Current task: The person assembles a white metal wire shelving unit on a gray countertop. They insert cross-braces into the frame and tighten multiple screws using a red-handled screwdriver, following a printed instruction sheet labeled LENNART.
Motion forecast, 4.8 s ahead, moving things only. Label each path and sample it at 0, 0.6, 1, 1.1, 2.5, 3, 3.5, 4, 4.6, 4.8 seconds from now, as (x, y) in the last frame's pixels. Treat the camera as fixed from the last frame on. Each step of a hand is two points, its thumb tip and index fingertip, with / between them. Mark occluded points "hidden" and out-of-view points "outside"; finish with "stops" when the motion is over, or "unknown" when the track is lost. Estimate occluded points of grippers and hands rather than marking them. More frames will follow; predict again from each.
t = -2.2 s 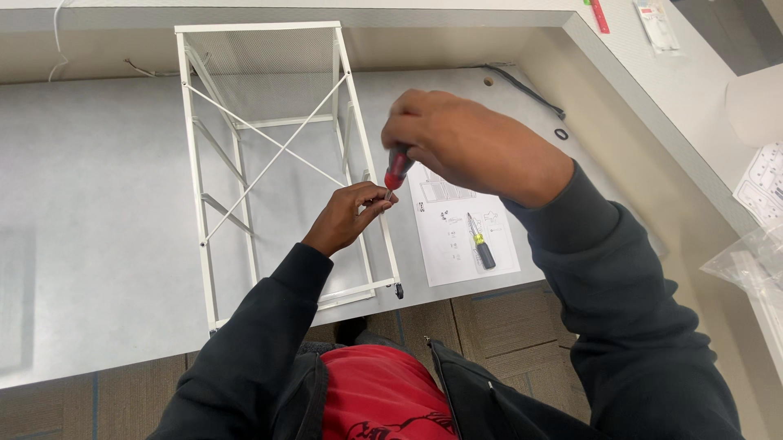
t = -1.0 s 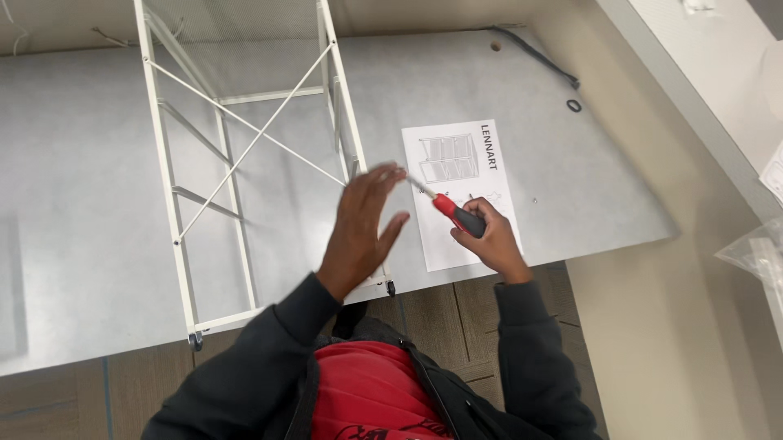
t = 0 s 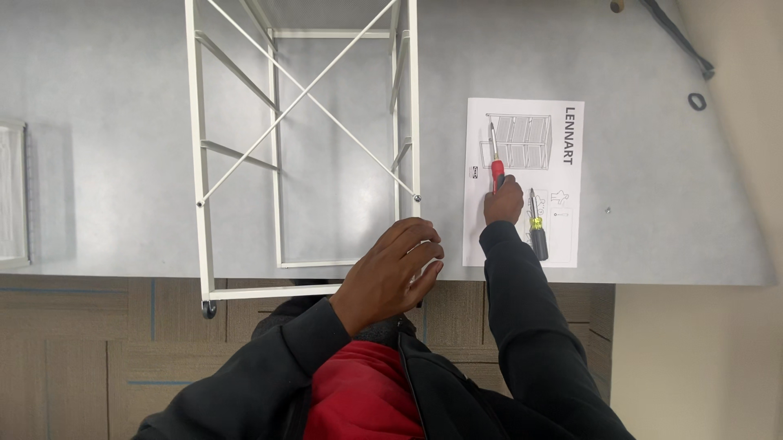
red-handled screwdriver: (497, 169) (524, 221) (419, 232) (397, 230) (248, 234) (196, 211) (80, 199) (76, 204) (46, 212) (46, 216)
small metal screw: hidden hidden (364, 254) (342, 249) (183, 207) (197, 199) (218, 194) (220, 200) (209, 201) (205, 201)
left hand: (439, 263)/(441, 253) (431, 256)/(439, 239) (357, 269)/(366, 251) (335, 262)/(344, 247) (159, 220)/(172, 211) (175, 207)/(184, 201) (204, 204)/(207, 193) (207, 209)/(208, 198) (174, 203)/(176, 179) (169, 206)/(175, 191)
right hand: (495, 194)/(506, 182) (466, 238)/(485, 232) (359, 261)/(384, 249) (338, 255)/(363, 245) (273, 259)/(255, 219) (233, 233)/(186, 174) (82, 205)/outside (73, 213)/outside (40, 222)/outside (45, 225)/(2, 199)

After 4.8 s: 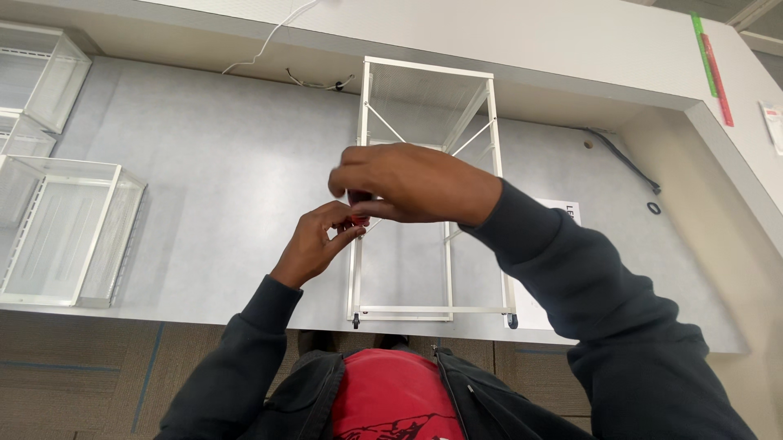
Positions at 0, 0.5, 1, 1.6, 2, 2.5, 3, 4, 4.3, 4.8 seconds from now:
white metal shelf frame: (429, 191) (429, 191) (429, 191) (429, 191) (429, 191) (429, 191) (429, 191) (418, 187) (394, 180) (370, 173)
red-handled screwdriver: (360, 208) (363, 208) (360, 201) (362, 201) (362, 199) (363, 196) (441, 150) (497, 258) (527, 247) (548, 246)
small metal screw: (361, 235) (362, 232) (362, 231) (361, 235) (361, 233) (360, 234) (444, 248) stops
left hand: (361, 229)/(363, 220) (366, 233)/(367, 229) (365, 232)/(365, 232) (365, 236)/(365, 237) (364, 234)/(366, 234) (365, 236)/(364, 238) (362, 201)/(368, 185) (364, 225)/(365, 203) (360, 242)/(351, 222) (387, 248)/(368, 240)
right hand: (356, 214)/(340, 195) (357, 202)/(365, 185) (365, 201)/(346, 187) (357, 204)/(340, 169) (349, 196)/(343, 157) (351, 217)/(345, 180) (479, 170)/(501, 162) (483, 273)/(479, 281) (513, 255)/(502, 255) (535, 251)/(525, 259)

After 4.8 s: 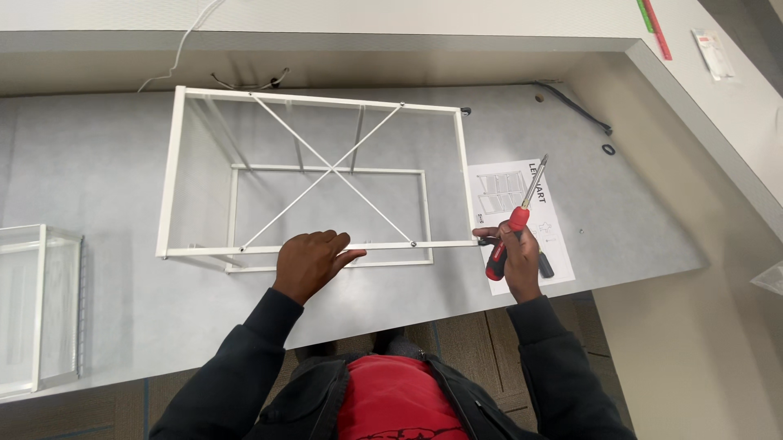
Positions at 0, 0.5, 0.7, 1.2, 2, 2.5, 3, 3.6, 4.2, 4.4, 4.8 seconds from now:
red-handled screwdriver: (517, 219) (546, 241) (528, 244) (499, 222) (513, 211) (425, 250) (312, 275) (264, 302) (294, 298) (287, 308) (293, 255)
small metal screw: hidden hidden hidden hidden hidden hidden (287, 302) (210, 257) (227, 263) (233, 269) (241, 245)
left hand: (359, 255)/(338, 251) (368, 261)/(346, 255) (368, 261)/(360, 247) (356, 261)/(343, 259) (371, 260)/(361, 248) (373, 291)/(380, 265) (279, 307)/(284, 298) (200, 256)/(215, 254) (220, 263)/(232, 259) (228, 270)/(237, 265) (239, 248)/(242, 243)
right hand: (506, 226)/(498, 236) (532, 243)/(533, 245) (511, 248)/(519, 253) (494, 232)/(499, 235) (500, 224)/(503, 226) (399, 274)/(406, 269) (291, 303)/(296, 296) (265, 321)/(269, 291) (306, 315)/(295, 283) (296, 329)/(292, 292) (313, 268)/(335, 229)

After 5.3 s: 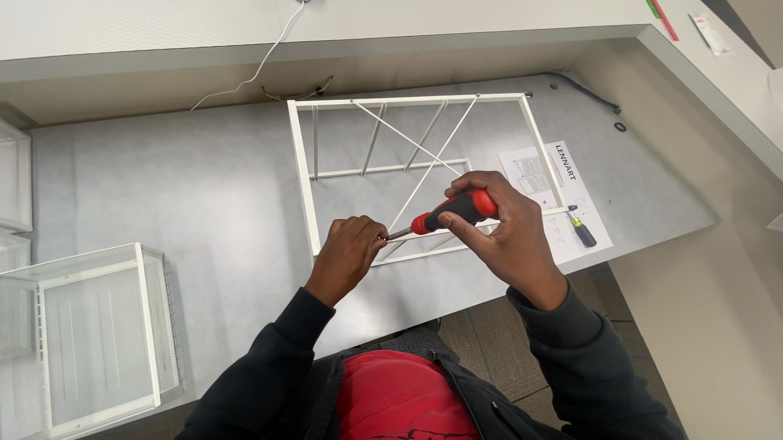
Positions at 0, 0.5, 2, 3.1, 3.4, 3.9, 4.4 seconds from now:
red-handled screwdriver: (438, 219) (416, 213) (399, 208) (406, 213) (451, 232) (487, 270) (602, 222)
small metal screw: (384, 238) (382, 239) (387, 231) (388, 232) (420, 262) (480, 318) (480, 318)
left hand: (387, 242)/(384, 241) (381, 244)/(382, 238) (389, 238)/(392, 237) (389, 238)/(391, 235) (393, 240)/(397, 235) (479, 251)/(487, 227) (478, 234)/(477, 224)
right hand: (442, 214)/(457, 185) (415, 211)/(418, 174) (421, 202)/(395, 190) (422, 207)/(416, 171) (487, 244)/(493, 209) (496, 303)/(496, 282) (576, 236)/(578, 238)

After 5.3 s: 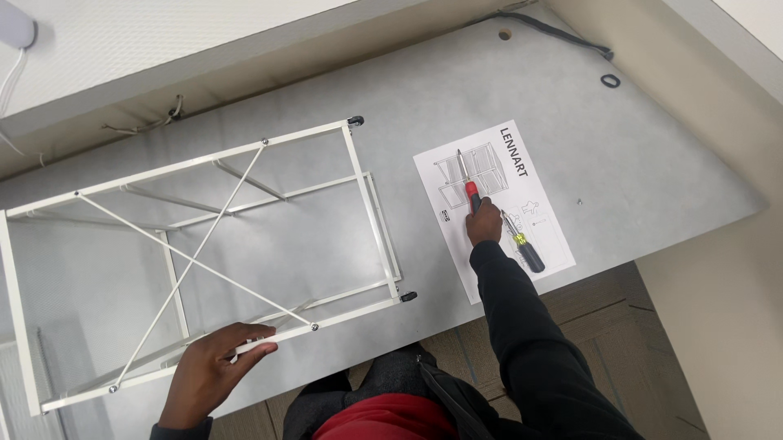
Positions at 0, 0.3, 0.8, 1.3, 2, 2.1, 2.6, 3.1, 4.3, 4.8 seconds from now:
white metal shelf frame: (202, 263) (220, 284) (273, 318) (280, 329) stops
red-handled screwdriver: (471, 191) (468, 201) (502, 162) (273, 276) (149, 315) (131, 330) (153, 364) (174, 361) (66, 307) outside
small metal screw: hidden hidden hidden (236, 361) (107, 369) (80, 372) (33, 362) (50, 363) (118, 306) (135, 301)
left hand: (273, 347)/(274, 336) (291, 367)/(291, 353) (360, 386)/(365, 358) (240, 367)/(240, 346) (130, 354)/(129, 349) (85, 349)/(92, 342) (44, 350)/(74, 335) (60, 349)/(88, 336) (138, 304)/(137, 298) (150, 301)/(150, 294)
right hand: (471, 214)/(480, 207) (469, 225)/(478, 217) (477, 194)/(487, 188) (266, 330)/(273, 313) (135, 357)/(151, 341) (123, 373)/(145, 348) (174, 387)/(168, 369) (192, 390)/(195, 375) (51, 291)/(57, 254) outside

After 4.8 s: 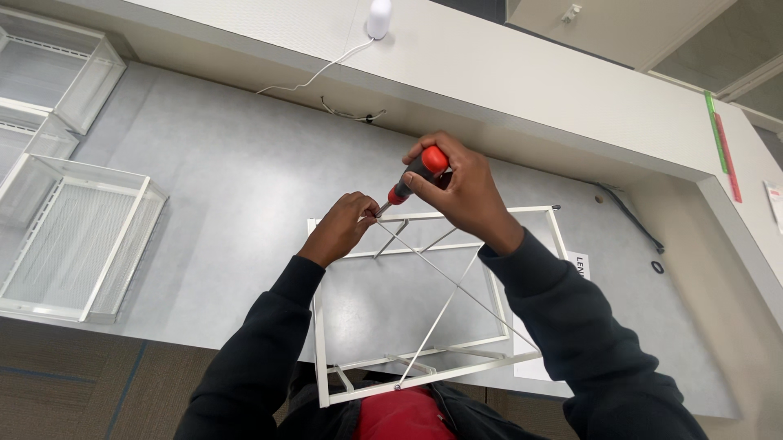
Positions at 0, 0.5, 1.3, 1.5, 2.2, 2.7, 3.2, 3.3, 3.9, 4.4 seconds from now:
red-handled screwdriver: (406, 186) (389, 189) stops
right hand: (406, 176)/(412, 153) (395, 190)/(381, 166) (407, 177)/(376, 162) (396, 176)/(376, 156) (394, 173)/(382, 155) (404, 173)/(378, 153) (392, 177)/(390, 156) (408, 172)/(378, 154) (395, 173)/(398, 157) (409, 170)/(382, 153)

